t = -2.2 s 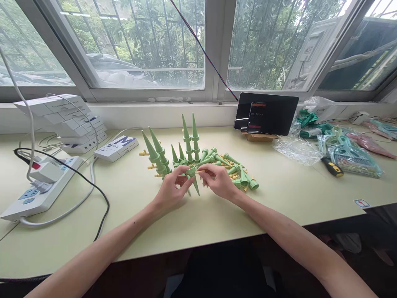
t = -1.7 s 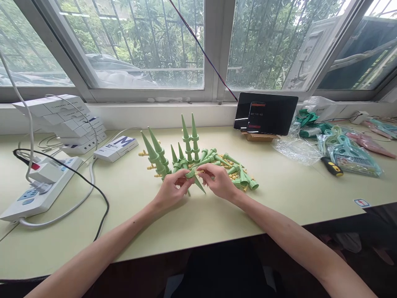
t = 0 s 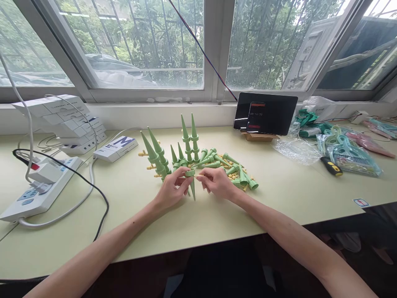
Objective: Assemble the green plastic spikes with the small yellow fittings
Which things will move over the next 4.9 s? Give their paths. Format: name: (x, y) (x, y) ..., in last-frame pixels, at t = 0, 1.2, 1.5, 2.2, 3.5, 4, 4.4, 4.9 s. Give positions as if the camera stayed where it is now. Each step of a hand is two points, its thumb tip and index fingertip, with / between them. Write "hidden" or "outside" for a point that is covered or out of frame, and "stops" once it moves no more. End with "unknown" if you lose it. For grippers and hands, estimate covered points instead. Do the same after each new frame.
right hand: (197, 176)/(203, 185) (198, 176)/(203, 184) (199, 175)/(205, 186) (198, 176)/(204, 186) (200, 173)/(202, 174) (202, 171)/(206, 180) (200, 171)/(202, 175) (201, 173)/(203, 178)

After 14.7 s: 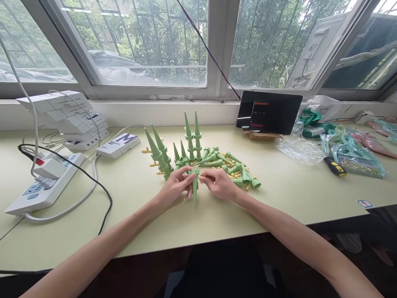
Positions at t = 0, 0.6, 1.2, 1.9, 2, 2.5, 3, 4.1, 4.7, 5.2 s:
right hand: (201, 178)/(208, 185) (200, 178)/(205, 186) (200, 178)/(205, 185) (199, 175)/(204, 185) (198, 175)/(203, 186) (197, 177)/(206, 189) (201, 181)/(212, 187) (202, 180)/(202, 182) (204, 175)/(203, 179) (196, 164)/(194, 164)

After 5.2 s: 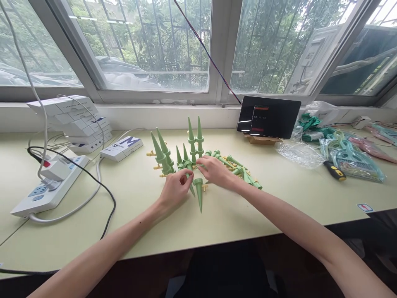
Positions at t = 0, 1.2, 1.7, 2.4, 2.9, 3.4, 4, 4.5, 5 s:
small yellow fitting: (205, 186) (205, 186) (205, 188) (206, 188) (206, 188) (206, 189) (205, 186) (204, 183) (203, 178)
left hand: (193, 176)/(193, 180) (197, 180)/(197, 180) (198, 181)/(199, 184) (196, 176)/(194, 181) (197, 176)/(195, 182) (199, 178)/(197, 182) (200, 181)/(199, 181) (199, 178)/(199, 177) (198, 176)/(197, 176)
right hand: (199, 167)/(196, 166) (195, 169)/(195, 171) (204, 167)/(205, 170) (211, 175)/(213, 176) (211, 177)/(210, 178) (210, 174)/(208, 177) (208, 173)/(211, 180) (210, 171)/(210, 176) (210, 173)/(209, 177)

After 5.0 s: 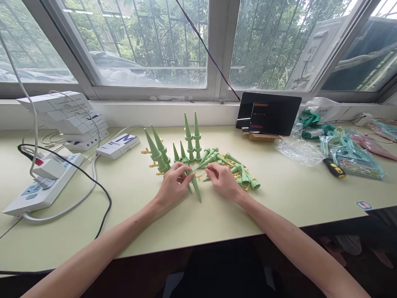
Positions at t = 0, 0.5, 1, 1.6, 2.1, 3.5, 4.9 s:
right hand: (207, 171)/(206, 175) (204, 173)/(203, 176) (203, 175)/(202, 177) (202, 177)/(200, 177) (202, 176)/(201, 180) (201, 175)/(207, 187) (201, 175)/(205, 186)

